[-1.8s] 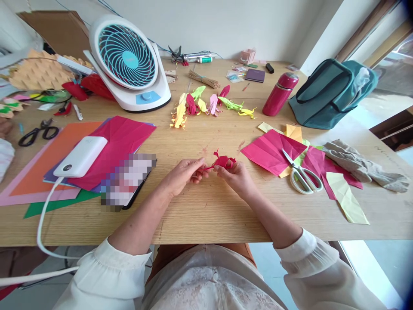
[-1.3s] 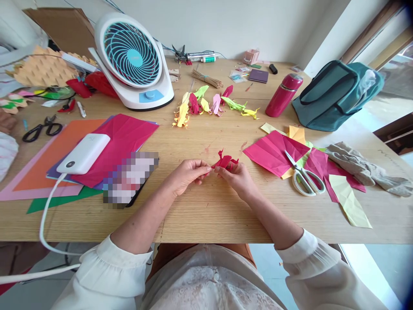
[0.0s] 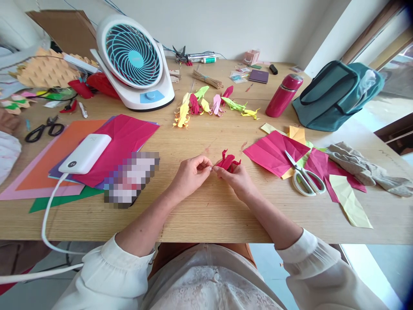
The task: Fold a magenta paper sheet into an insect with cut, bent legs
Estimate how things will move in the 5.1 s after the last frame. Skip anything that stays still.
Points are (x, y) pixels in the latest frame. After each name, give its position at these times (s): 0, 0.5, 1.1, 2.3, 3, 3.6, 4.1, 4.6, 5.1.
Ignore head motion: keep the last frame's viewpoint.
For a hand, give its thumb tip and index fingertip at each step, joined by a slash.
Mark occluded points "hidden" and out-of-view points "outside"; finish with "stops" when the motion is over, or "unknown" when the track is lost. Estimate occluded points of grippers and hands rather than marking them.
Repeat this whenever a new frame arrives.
right hand: (212, 167)/(217, 172) (214, 165)/(217, 167) (216, 163)/(219, 167) (214, 165)/(218, 167) (217, 162)/(219, 167) stops

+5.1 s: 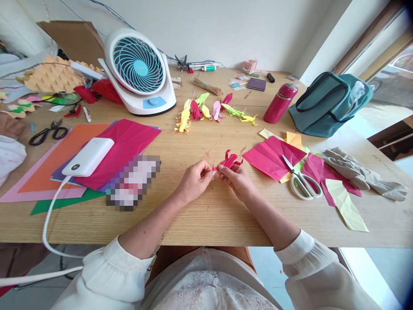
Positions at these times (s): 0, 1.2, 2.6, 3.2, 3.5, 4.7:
magenta paper insect: (229, 162) (223, 164) (207, 163) (206, 162) (205, 161) (204, 158)
left hand: (216, 172)/(211, 177) (220, 172)/(217, 172) (208, 167)/(209, 166) (209, 166)/(209, 164) stops
right hand: (219, 165)/(220, 171) (217, 166)/(214, 170) (217, 169)/(217, 165) (216, 171)/(215, 168) (217, 172)/(210, 169) (214, 171)/(214, 171)

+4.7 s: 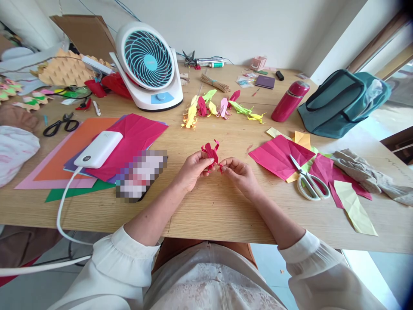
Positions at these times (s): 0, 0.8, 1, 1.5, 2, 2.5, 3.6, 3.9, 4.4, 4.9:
magenta paper insect: (211, 154) (213, 155) (214, 156) (213, 155) (222, 164) (212, 156) stops
left hand: (216, 159)/(213, 159) (217, 162)/(213, 161) (217, 164)/(213, 163) (218, 161)/(212, 161) (225, 169)/(222, 166) (223, 164)/(218, 164) (219, 166)/(216, 168) (218, 166)/(216, 168) (224, 166)/(218, 168) (223, 166)/(216, 168)
right hand: (221, 167)/(220, 167) (223, 165)/(225, 164) (223, 165)/(226, 166) (227, 160)/(227, 166) (223, 163)/(225, 168) (223, 164)/(224, 162) (221, 166)/(225, 167) (225, 168)/(222, 170) (228, 172)/(222, 174) (227, 167)/(224, 169)

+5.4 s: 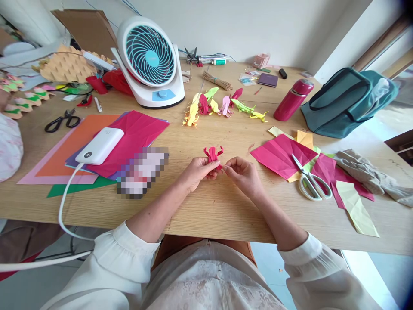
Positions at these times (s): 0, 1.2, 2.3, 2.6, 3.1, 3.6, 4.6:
magenta paper insect: (213, 157) (212, 155) (207, 156) (207, 155) (203, 154) (208, 157) (207, 157)

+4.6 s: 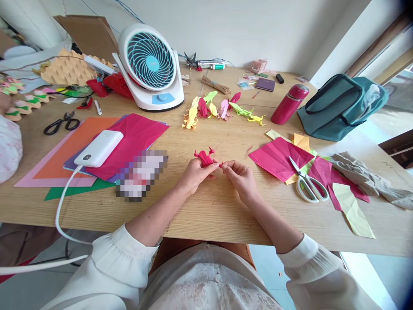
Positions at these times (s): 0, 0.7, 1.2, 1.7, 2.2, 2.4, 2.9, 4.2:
magenta paper insect: (205, 159) (206, 158) (207, 158) (209, 156) (207, 155) (208, 155) (215, 161) (226, 161)
left hand: (223, 164)/(218, 165) (220, 164)/(217, 164) (223, 163)/(219, 165) (220, 161)/(218, 162) (218, 160)/(215, 156) (218, 160)/(216, 156) (218, 163)/(221, 164) (223, 165)/(220, 168)
right hand: (221, 165)/(222, 169) (219, 168)/(221, 168) (222, 166)/(225, 171) (223, 165)/(226, 173) (230, 159)/(223, 170) (233, 158)/(224, 166) (224, 163)/(221, 172) (233, 156)/(224, 166)

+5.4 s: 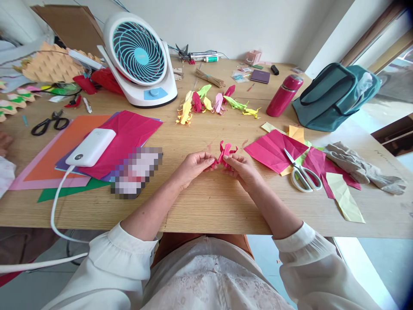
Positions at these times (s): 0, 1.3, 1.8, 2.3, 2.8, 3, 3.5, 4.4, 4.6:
magenta paper insect: (225, 155) (223, 153) (223, 152) (222, 153) (213, 149) stops
left hand: (219, 159)/(216, 162) (219, 163)/(213, 162) (215, 164)/(217, 156) (217, 164)/(217, 157) (212, 158)/(210, 160) (210, 156)/(209, 158) (214, 159)/(210, 161) (214, 156)/(211, 157) (214, 156)/(211, 157)

